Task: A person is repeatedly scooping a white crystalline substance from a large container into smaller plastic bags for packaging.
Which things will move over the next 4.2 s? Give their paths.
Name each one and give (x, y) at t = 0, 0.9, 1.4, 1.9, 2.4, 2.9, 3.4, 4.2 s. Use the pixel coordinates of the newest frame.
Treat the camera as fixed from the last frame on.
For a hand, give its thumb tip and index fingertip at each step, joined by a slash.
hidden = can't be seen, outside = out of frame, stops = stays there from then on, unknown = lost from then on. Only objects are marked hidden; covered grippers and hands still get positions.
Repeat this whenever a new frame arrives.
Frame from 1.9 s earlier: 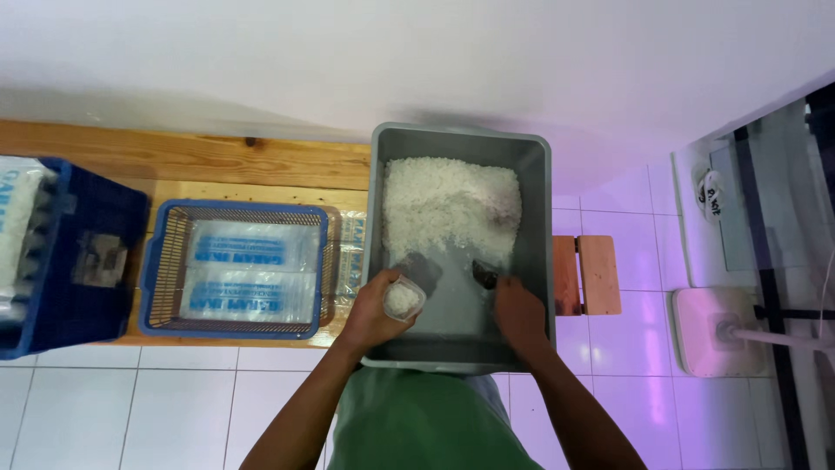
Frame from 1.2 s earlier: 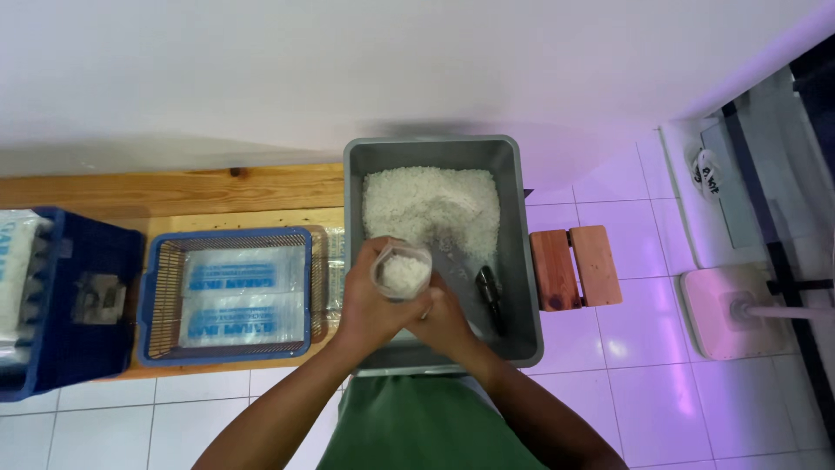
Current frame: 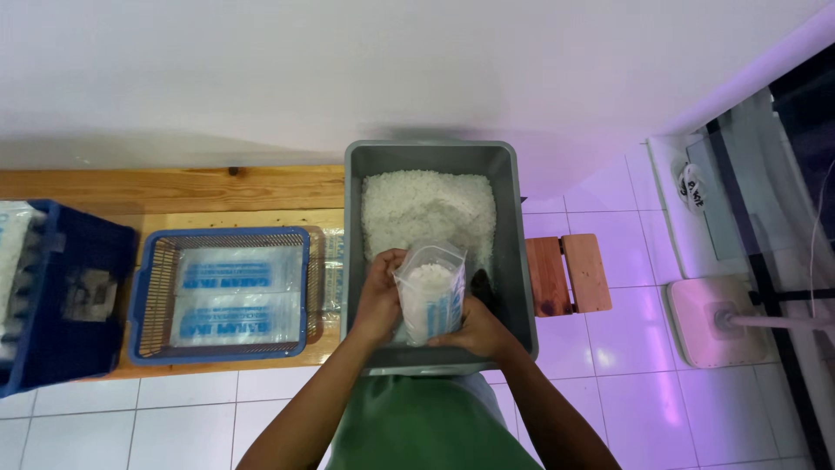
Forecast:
clear plastic bag with blue print: (429, 298) (431, 281) (433, 299) (433, 307) (414, 314) (422, 307) stops
left hand: (415, 272)/(407, 254) (436, 309)/(431, 279) (442, 317)/(437, 284) (441, 317)/(437, 292) (437, 320)/(435, 299) (431, 317)/(428, 287) (420, 303)/(422, 293) (411, 304)/(407, 305)
right hand: (427, 345)/(422, 324) (431, 315)/(425, 312) (435, 322)/(429, 298) (469, 282)/(462, 270) (402, 307)/(404, 299) (459, 300)/(448, 281) (439, 300)/(436, 293) (439, 299)/(439, 295)

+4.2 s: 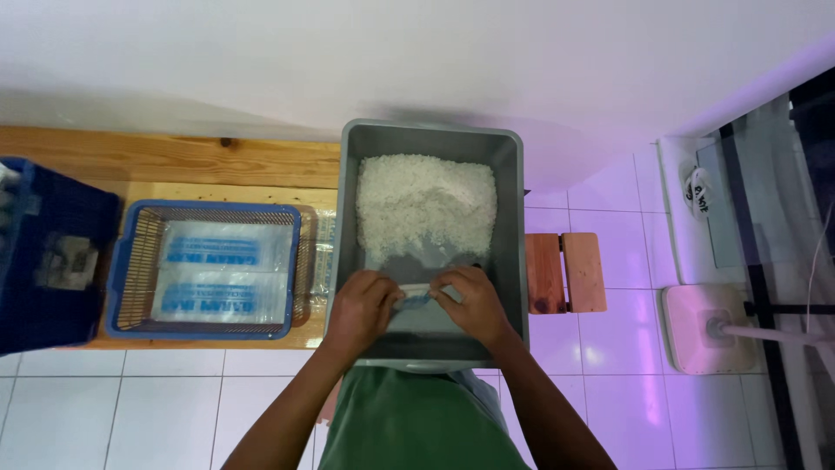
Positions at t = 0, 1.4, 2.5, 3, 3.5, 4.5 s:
clear plastic bag with blue print: (415, 296) (417, 297) (416, 297) (417, 296) (414, 300) (337, 282)
left hand: (400, 293)/(395, 294) (404, 295)/(405, 301) (401, 304)/(410, 299) (399, 298)/(406, 299) (390, 298)/(394, 302) (328, 321)/(342, 306)
right hand: (429, 290)/(430, 286) (421, 287)/(424, 292) (422, 291)/(422, 292) (428, 287)/(433, 294) (433, 294)/(432, 301) (351, 254)/(339, 260)

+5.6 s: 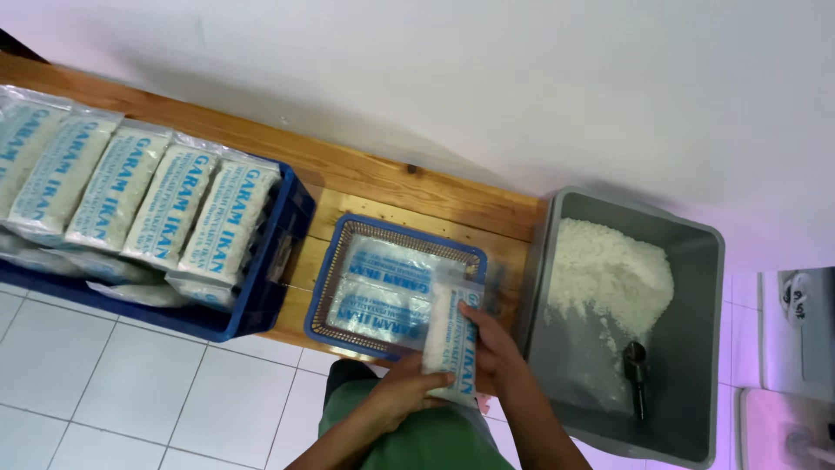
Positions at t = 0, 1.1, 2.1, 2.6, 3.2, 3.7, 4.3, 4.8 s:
clear plastic bag with blue print: (454, 337) (322, 285) (236, 212) (212, 206) (202, 201) stops
left hand: (456, 377)/(455, 359) (275, 329)/(290, 308) (188, 240)/(205, 233) (118, 268)/(133, 235) outside/(100, 204) (211, 308)/(227, 274) (333, 328)/(336, 314) (342, 332)/(348, 324)
right hand: (459, 308)/(446, 313) (348, 237)/(333, 241) (228, 180)/(238, 164) (168, 204)/(183, 198) (128, 267)/(129, 254) (276, 294)/(271, 284) (422, 292)/(425, 290) (432, 276)/(451, 276)

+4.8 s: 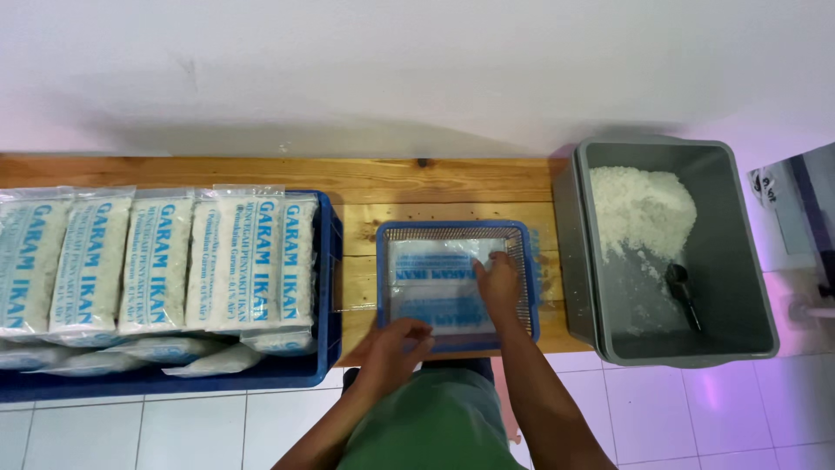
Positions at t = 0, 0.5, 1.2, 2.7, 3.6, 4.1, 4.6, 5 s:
clear plastic bag with blue print: (444, 264) (448, 263) (466, 281) (664, 297) (756, 292) (819, 290) (728, 304) (724, 308)
left hand: (429, 340)/(429, 331) (430, 335)/(429, 326) (499, 316)/(506, 245) (681, 344)/(685, 310) (722, 306)/(739, 262) (766, 314)/(744, 276) (661, 304)/(656, 313) (665, 306)/(658, 312)
right hand: (475, 261)/(491, 256) (487, 260)/(493, 252) (502, 288)/(511, 275) (658, 315)/(660, 297) (741, 298)/(742, 298) (755, 291)/(756, 287) (691, 305)/(685, 304) (678, 305)/(672, 292)

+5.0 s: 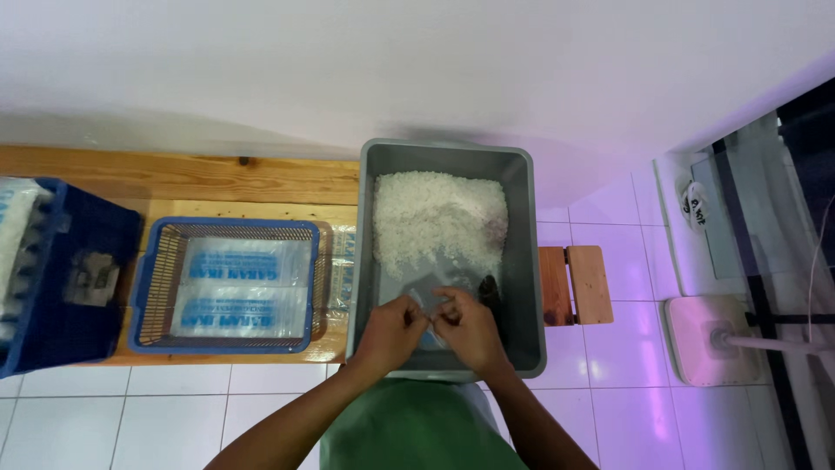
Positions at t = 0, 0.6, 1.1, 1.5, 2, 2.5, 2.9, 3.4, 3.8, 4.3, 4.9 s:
small dark scoop: (489, 291) (489, 291) (489, 291) (489, 291) (493, 289) (497, 287) (450, 289) (396, 258) (426, 258) (448, 294) (435, 303)
clear plastic bag with blue print: (432, 317) (428, 317) (419, 299) (430, 313) (400, 304) (373, 308) (374, 317) (375, 327) (386, 316) (413, 307) (409, 310)
left hand: (421, 315)/(415, 322) (422, 319)/(415, 331) (428, 315)/(419, 326) (436, 358)/(436, 288) (418, 333)/(401, 278) (397, 327)/(376, 280) (399, 340)/(376, 285) (405, 347)/(382, 299) (410, 335)/(389, 290) (433, 331)/(411, 281) (420, 334)/(402, 279)
right hand: (432, 315)/(434, 301) (431, 319)/(438, 320) (434, 315)/(425, 303) (424, 339)/(434, 305) (474, 288)/(469, 290) (494, 321)/(497, 329) (472, 296)/(476, 301) (401, 281)/(409, 287) (451, 276)/(449, 272) (487, 297)/(483, 281) (470, 305)/(466, 294)

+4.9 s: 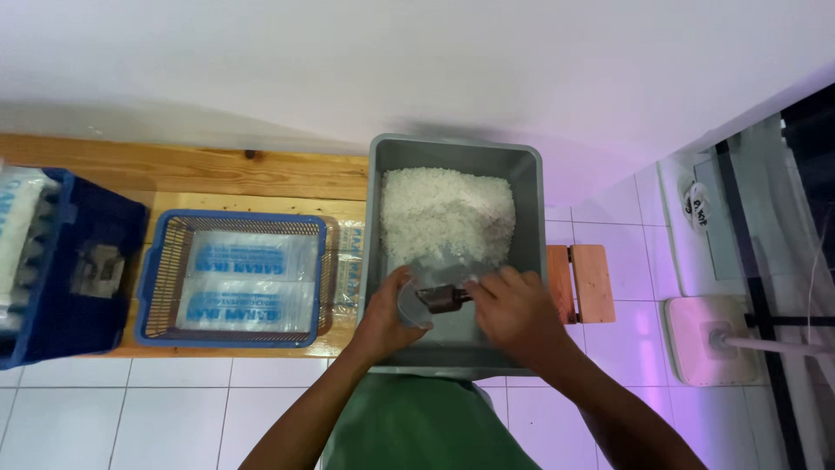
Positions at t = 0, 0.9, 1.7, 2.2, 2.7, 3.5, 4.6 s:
small dark scoop: (441, 299) (411, 247) (420, 289) (462, 269) (430, 244) (420, 290) (448, 244)
clear plastic bag with blue print: (414, 305) (402, 291) stops
left hand: (425, 330)/(407, 275) (413, 315)/(406, 274) stops
right hand: (476, 301)/(472, 290) (428, 261)/(430, 266) (447, 299)/(446, 286) (483, 286)/(490, 284) (445, 259)/(448, 260) (441, 305)/(452, 291) (467, 259)/(469, 258)

